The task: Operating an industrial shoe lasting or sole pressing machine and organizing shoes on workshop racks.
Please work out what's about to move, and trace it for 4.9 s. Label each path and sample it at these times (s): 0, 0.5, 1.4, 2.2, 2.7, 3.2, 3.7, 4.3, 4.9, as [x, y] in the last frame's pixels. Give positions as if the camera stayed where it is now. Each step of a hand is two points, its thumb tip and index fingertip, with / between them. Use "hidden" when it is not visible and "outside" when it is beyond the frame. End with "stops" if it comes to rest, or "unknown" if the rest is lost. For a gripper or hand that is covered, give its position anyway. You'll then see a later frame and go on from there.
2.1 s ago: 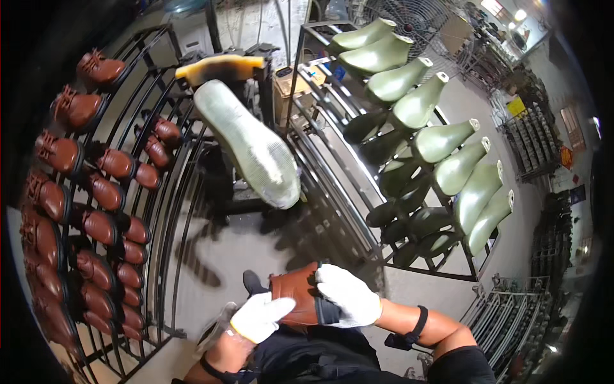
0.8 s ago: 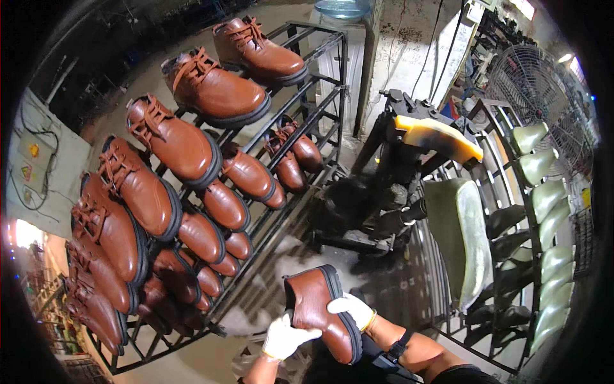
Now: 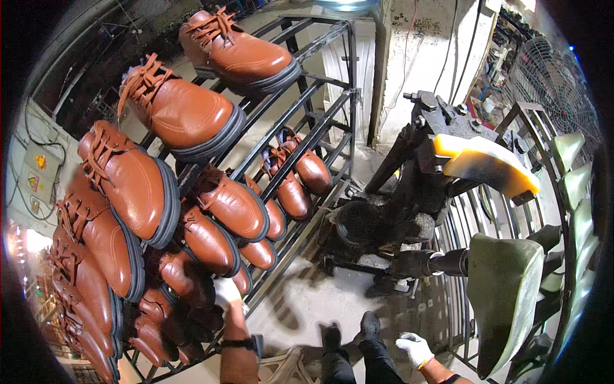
brown leather shoe: [239, 278] [261, 313] [380, 357] [435, 355] [512, 314] [486, 238] [455, 316] [474, 312] [330, 381]
green shoe last: [503, 298] [514, 307] [482, 324] hidden hidden hidden hidden hidden hidden
left hand: [228, 276]/[220, 276] [248, 315]/[255, 309] [365, 360]/[370, 350] [421, 348]/[420, 337] [388, 355]/[386, 345] [424, 272]/[430, 252] [398, 320]/[401, 319] [420, 335]/[443, 321] [320, 379]/[331, 362]
right hand: [398, 344]/[400, 339] [523, 299]/[502, 290] [475, 332]/[467, 320] [463, 342]/[467, 319] [523, 287]/[544, 224] [484, 284]/[534, 195] [474, 350]/[469, 309] [464, 355]/[455, 341] outside

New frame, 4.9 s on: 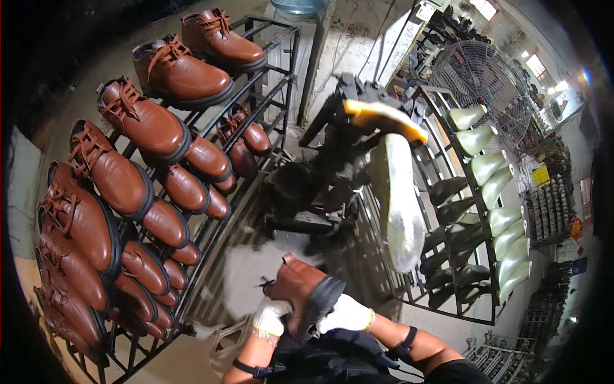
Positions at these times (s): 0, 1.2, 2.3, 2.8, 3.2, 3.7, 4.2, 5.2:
brown leather shoe: [302, 293] [213, 225] stops
brown leather shoe: [186, 253] hidden [297, 313] [328, 280] [352, 269] [384, 249] [408, 194] [391, 208]
green shoe last: [399, 202] [399, 202] [405, 168] [396, 271] [414, 244] hidden hidden hidden
left hand: [293, 297]/[298, 284] [196, 225]/[184, 223] [317, 311]/[314, 298] [318, 292]/[316, 284] [345, 269]/[341, 259] [369, 262]/[366, 251] [340, 259]/[339, 254] [387, 218]/[366, 189]
right hand: [329, 329]/[320, 297] [331, 293]/[335, 290] [403, 186]/[403, 141] [407, 268]/[400, 261] [424, 239]/[421, 232] [415, 240]/[418, 223] [414, 180]/[441, 142] [404, 204]/[399, 182]

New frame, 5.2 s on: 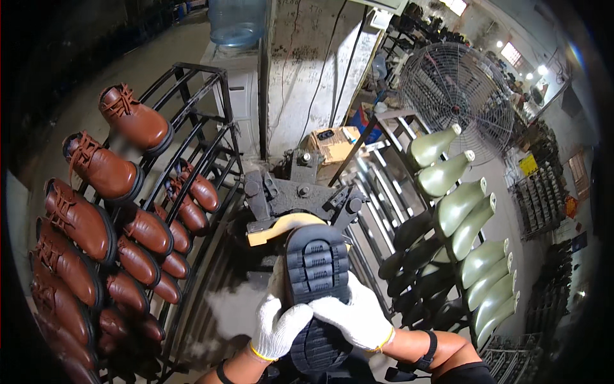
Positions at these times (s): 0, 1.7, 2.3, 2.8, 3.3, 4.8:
brown leather shoe: [317, 293] [227, 362] [171, 314] [162, 309] stops
brown leather shoe: [149, 328] [149, 328] [149, 328] [169, 353] [267, 355] [338, 277]
green shoe last: hidden [331, 284] [331, 284] [331, 284] [384, 275] hidden
left hand: [307, 309]/[289, 272] [210, 364]/[212, 363] [148, 316]/[141, 310] [164, 356]/[162, 350] [266, 360]/[263, 349] [292, 332]/[288, 326]
right hand: [316, 305]/[320, 268] [250, 350]/[256, 332] [287, 350]/[290, 343] [354, 319]/[355, 313] [386, 278]/[393, 234] [341, 273]/[383, 218]

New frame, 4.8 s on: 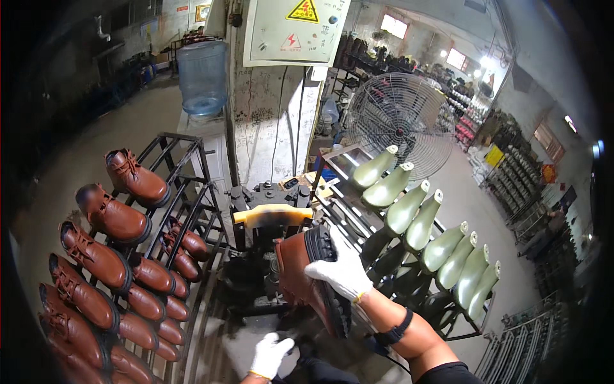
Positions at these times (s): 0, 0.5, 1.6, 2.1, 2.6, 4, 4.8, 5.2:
brown leather shoe: [312, 276] [295, 269] [292, 287] outside [162, 375] hidden hidden [162, 367]
brown leather shoe: outside outside outside outside hidden [261, 363] [285, 344] [318, 289]
green shoe last: hidden hidden hidden [292, 283] [292, 283] [337, 305] hidden hidden
left hand: [289, 341]/[286, 338] [284, 279]/[276, 265] [285, 313]/[302, 304] outside/[263, 375] [148, 377]/[147, 371] [230, 346]/[242, 340] [284, 344]/[285, 339] [316, 339]/[317, 334]
right hand: [311, 269]/[337, 226] [287, 277]/[302, 234] [307, 311]/[302, 300] outside/[281, 382] [292, 382]/[300, 381] [339, 311]/[335, 308] [322, 291]/[318, 289] [318, 280]/[344, 236]

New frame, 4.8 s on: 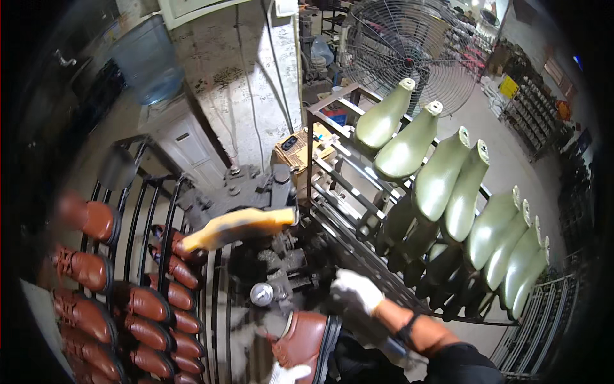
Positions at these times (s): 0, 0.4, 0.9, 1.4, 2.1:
brown leather shoe: [305, 348] [320, 328] [253, 298] [286, 338] [303, 308]
left hand: [300, 355]/[303, 345] [332, 359]/[335, 350] [259, 329]/[258, 310] [269, 345]/[255, 304] [310, 349]/[313, 342]
right hand: [342, 283]/[338, 278] [316, 322]/[354, 246] [253, 300]/[255, 234] [270, 352]/[272, 311] [316, 345]/[308, 340]

